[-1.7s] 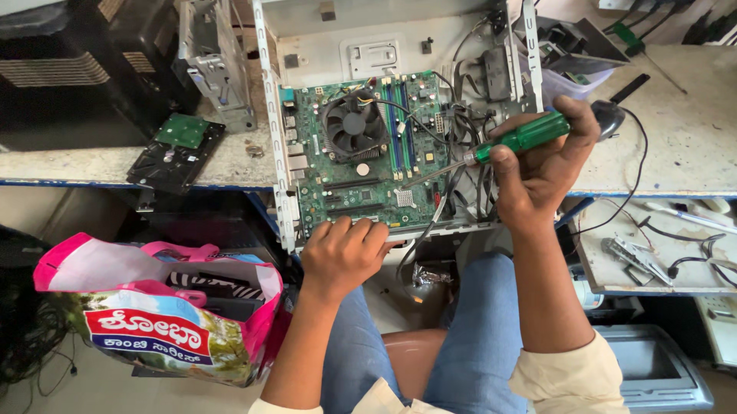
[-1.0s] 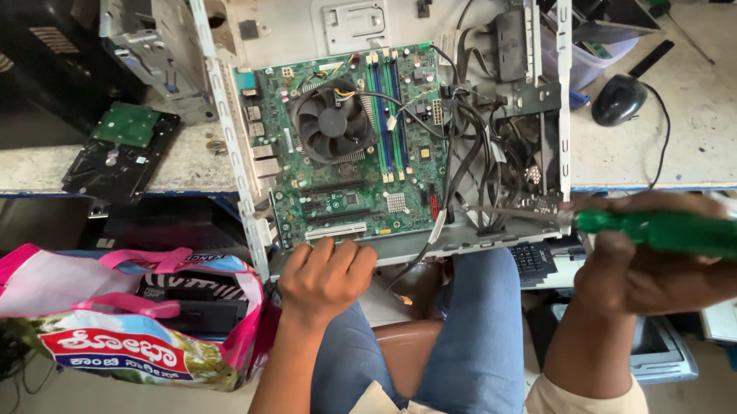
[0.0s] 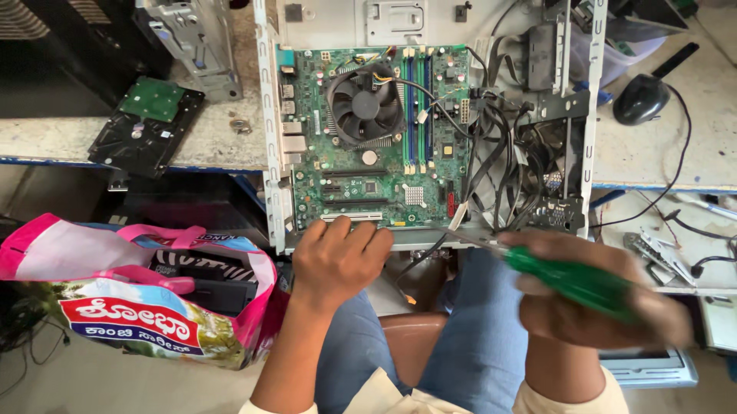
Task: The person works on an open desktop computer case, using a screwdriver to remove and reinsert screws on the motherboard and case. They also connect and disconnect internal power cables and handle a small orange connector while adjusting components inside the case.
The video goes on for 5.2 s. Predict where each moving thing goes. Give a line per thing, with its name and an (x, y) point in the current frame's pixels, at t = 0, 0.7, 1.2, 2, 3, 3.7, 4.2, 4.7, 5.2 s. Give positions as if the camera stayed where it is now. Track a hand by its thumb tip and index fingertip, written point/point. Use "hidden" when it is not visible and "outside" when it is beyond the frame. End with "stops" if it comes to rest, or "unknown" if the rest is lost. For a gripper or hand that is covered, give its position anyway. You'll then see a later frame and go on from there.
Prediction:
green-handled screwdriver: (527, 261) (458, 245) (452, 242) (425, 236) (419, 186) (430, 166) (433, 187) (423, 195) (431, 176)
open desktop computer case: (428, 115) (423, 118) (422, 118) (426, 119) (435, 148) (428, 146) (425, 152) stops
left hand: (377, 229)/(374, 245) (375, 234)/(372, 245) (375, 236)/(372, 244) (375, 236)/(372, 244) (407, 255)/(372, 217) (418, 235)/(362, 219) (419, 234)/(364, 215) stops
right hand: (639, 300)/(556, 257) (450, 245)/(492, 245) (441, 241)/(476, 241) (418, 252)/(433, 233) (421, 172)/(410, 133) (415, 168)/(413, 114) (423, 185)/(427, 137) (434, 187)/(421, 153) (421, 180)/(419, 136)

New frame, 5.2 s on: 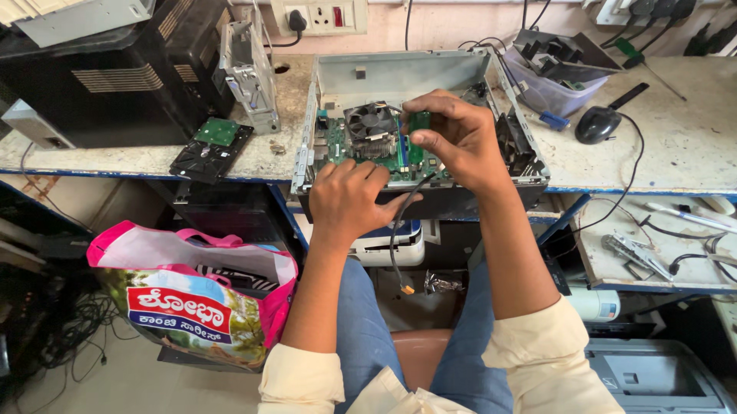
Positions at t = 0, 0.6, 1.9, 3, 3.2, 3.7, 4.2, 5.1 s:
green-handled screwdriver: (418, 138) (420, 136) (411, 139) (440, 131) (431, 126) (445, 126) (442, 129) (440, 131)
left hand: (418, 196)/(379, 185) (419, 194)/(380, 181) (416, 195)/(383, 178) (275, 153)/(269, 152) (278, 143)/(274, 144) (352, 155)/(347, 146) (356, 157)/(349, 151) (356, 170)/(338, 143)
right hand: (412, 141)/(408, 113) (413, 137)/(406, 101) (407, 149)/(404, 112) (444, 114)/(461, 76) (456, 106)/(482, 80) (479, 114)/(514, 93) (471, 119)/(511, 97) (466, 118)/(509, 94)

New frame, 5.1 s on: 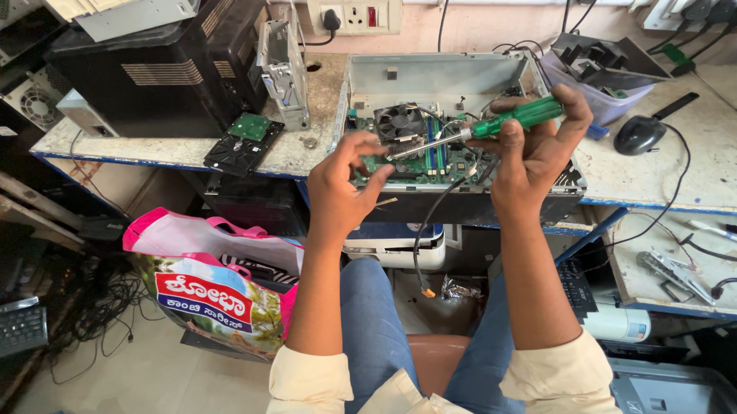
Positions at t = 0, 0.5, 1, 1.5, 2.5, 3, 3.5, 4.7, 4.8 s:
green-handled screwdriver: (479, 131) (477, 130) (432, 159) (403, 164) (469, 173) (569, 140) (538, 134) (522, 32) (524, 34)
open desktop computer case: (455, 136) (449, 136) (445, 126) (449, 115) (432, 109) (437, 120) (437, 118) (444, 121) (447, 122)
small metal screw: (388, 159) (391, 161) (365, 180) hidden hidden (482, 154) (468, 140) (479, 92) (485, 91)
left hand: (389, 167)/(372, 140) (345, 177)/(341, 146) (344, 187)/(344, 163) (341, 184)/(349, 168) (336, 181)/(342, 165) (345, 186)/(343, 173) (342, 187)/(341, 170) (344, 174)/(344, 147) (344, 173)/(344, 146)
right hand: (509, 119)/(557, 95) (503, 116)/(550, 96) (448, 160)/(480, 127) (418, 175)/(433, 140) (503, 156)/(510, 149) (591, 137)/(601, 136) (567, 129)/(619, 104) (546, 7)/(555, 23) (537, 10)/(548, 10)

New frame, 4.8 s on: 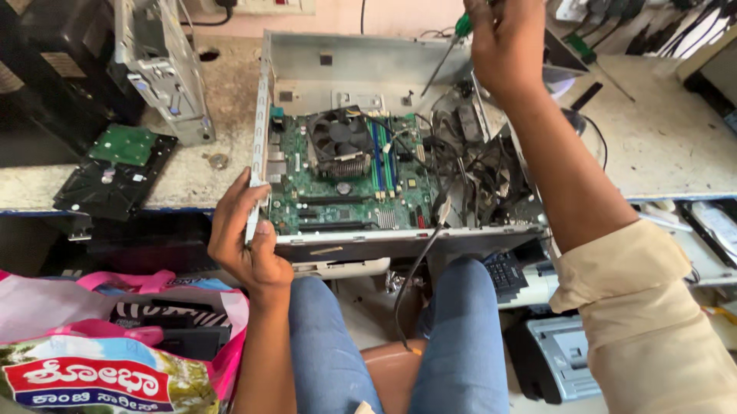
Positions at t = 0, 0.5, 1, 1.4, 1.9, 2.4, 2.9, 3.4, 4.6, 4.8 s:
green-handled screwdriver: (461, 31) (453, 39) (450, 41) (453, 41) (452, 43) (451, 41) (447, 42) (435, 43) stops
small metal screw: (421, 95) (421, 103) (415, 108) (414, 109) (414, 107) (416, 105) (415, 104) (414, 107) stops
left hand: (267, 224)/(262, 183) (266, 219)/(263, 178) (264, 215)/(261, 176) (263, 209)/(260, 174) (263, 211)/(260, 174) (260, 210)/(259, 173) (259, 209)/(258, 173) stops
right hand: (475, 5)/(486, 6) (458, 17)/(464, 3) (453, 16)/(471, 9) (456, 18)/(475, 4) (453, 20)/outside (453, 19)/outside (447, 21)/outside (437, 17)/(444, 15) (441, 18)/outside (441, 20)/outside

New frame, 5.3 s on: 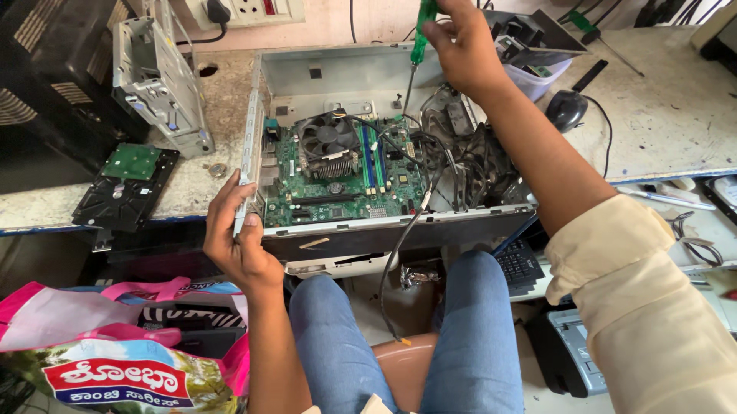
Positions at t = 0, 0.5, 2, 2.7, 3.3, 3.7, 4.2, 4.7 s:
green-handled screwdriver: (418, 51) (419, 54) (414, 53) (414, 56) (597, 94) (606, 147) (568, 156) (568, 156)
open desktop computer case: (386, 152) (385, 153) (388, 151) (387, 152) (372, 153) (365, 148) (380, 159) (365, 185)
left hand: (254, 217)/(251, 184) (254, 216)/(251, 184) (301, 198)/(291, 219) (302, 197)/(290, 225) (289, 202)/(281, 227) (278, 210)/(272, 225) (301, 204)/(288, 231) (370, 284)/(364, 273)
right hand: (426, 30)/(424, 2) (422, 32)/(423, 12) (420, 34)/(413, 4) (417, 43)/(414, 17) (624, 97)/(657, 72) (627, 158)/(645, 143) (594, 183)/(604, 165) (480, 204)/(484, 162)

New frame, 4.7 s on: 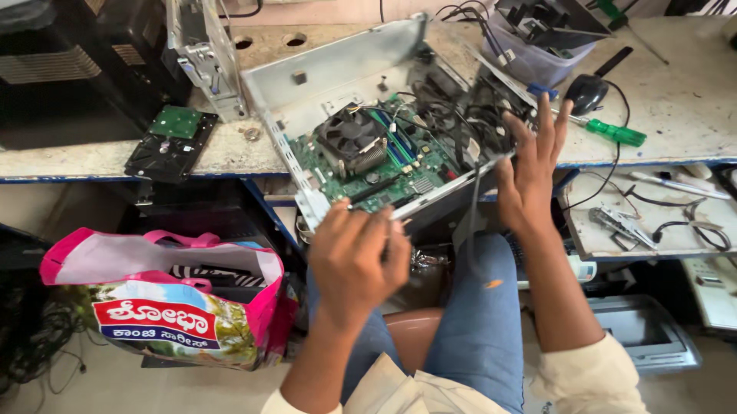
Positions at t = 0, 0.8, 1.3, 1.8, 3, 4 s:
open desktop computer case: (391, 132) (357, 131) (374, 107) (373, 106) (364, 115) (385, 127)
black cable with orange connector: (473, 209) (461, 169) (455, 147) (466, 105) (425, 132) (422, 175)
left hand: (395, 222)/(389, 212) (326, 204)/(334, 206) (335, 197)/(340, 200) (332, 205)/(339, 206) (330, 201)/(337, 207) (343, 218)/(345, 218)
right hand: (502, 156)/(509, 116) (532, 243)/(538, 219) (444, 191)/(411, 173) (455, 153)/(407, 122) (442, 132)/(401, 117) (418, 164)/(411, 151)

